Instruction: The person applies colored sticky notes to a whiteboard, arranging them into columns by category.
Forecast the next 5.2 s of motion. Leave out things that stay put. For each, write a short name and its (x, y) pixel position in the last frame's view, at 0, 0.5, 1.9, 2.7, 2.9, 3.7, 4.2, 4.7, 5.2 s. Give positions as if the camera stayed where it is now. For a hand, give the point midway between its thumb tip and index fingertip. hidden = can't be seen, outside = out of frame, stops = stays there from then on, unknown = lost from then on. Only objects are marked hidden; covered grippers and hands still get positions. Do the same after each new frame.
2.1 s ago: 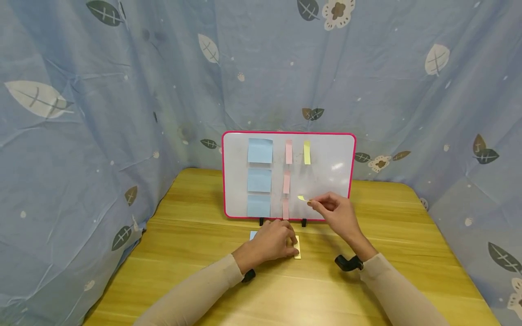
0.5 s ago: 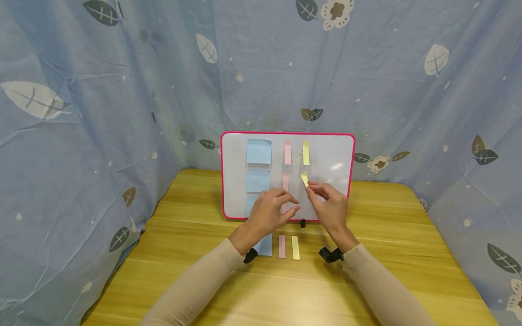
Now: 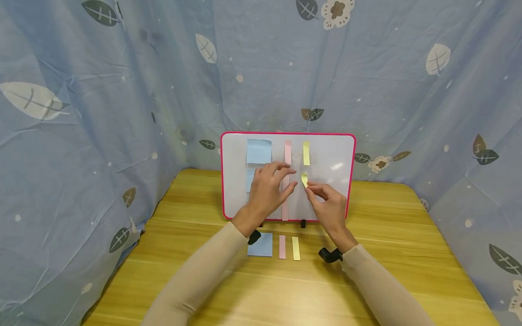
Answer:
left hand: (294, 177) (301, 156) (304, 152) (303, 152) (302, 155) (291, 176) (291, 192) (290, 211) (289, 229)
right hand: (304, 189) (304, 190) (303, 191) (302, 191) (302, 193) (301, 201) (302, 206) (304, 213) (303, 220)

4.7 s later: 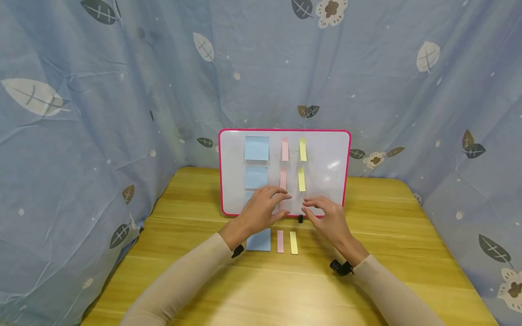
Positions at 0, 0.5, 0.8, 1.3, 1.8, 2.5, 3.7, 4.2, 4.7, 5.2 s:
left hand: (288, 206) (287, 223) (286, 232) (287, 240) (287, 245) stops
right hand: (301, 208) (300, 215) (299, 219) (296, 228) (293, 238) (289, 247) (292, 249) (292, 247) (292, 243) (295, 234)

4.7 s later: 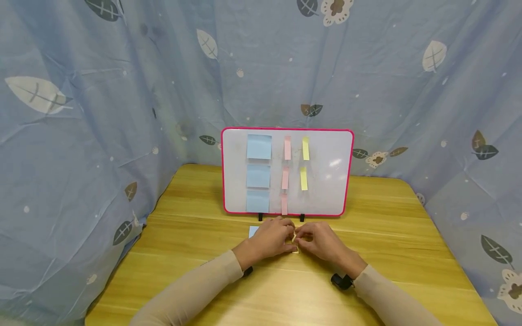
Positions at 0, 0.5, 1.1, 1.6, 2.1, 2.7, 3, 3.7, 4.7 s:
narrow yellow sticky note: (294, 238) (296, 234) (297, 230) (298, 228) (299, 227) (310, 215) (310, 210) (308, 203) (305, 201)
left hand: (292, 245) (291, 244) (294, 246) (294, 246) (294, 247) (295, 247) (295, 247) (295, 232) (297, 216)
right hand: (293, 242) (297, 233) (300, 228) (302, 224) (304, 222) (314, 214) (315, 214) (310, 212) (306, 209)

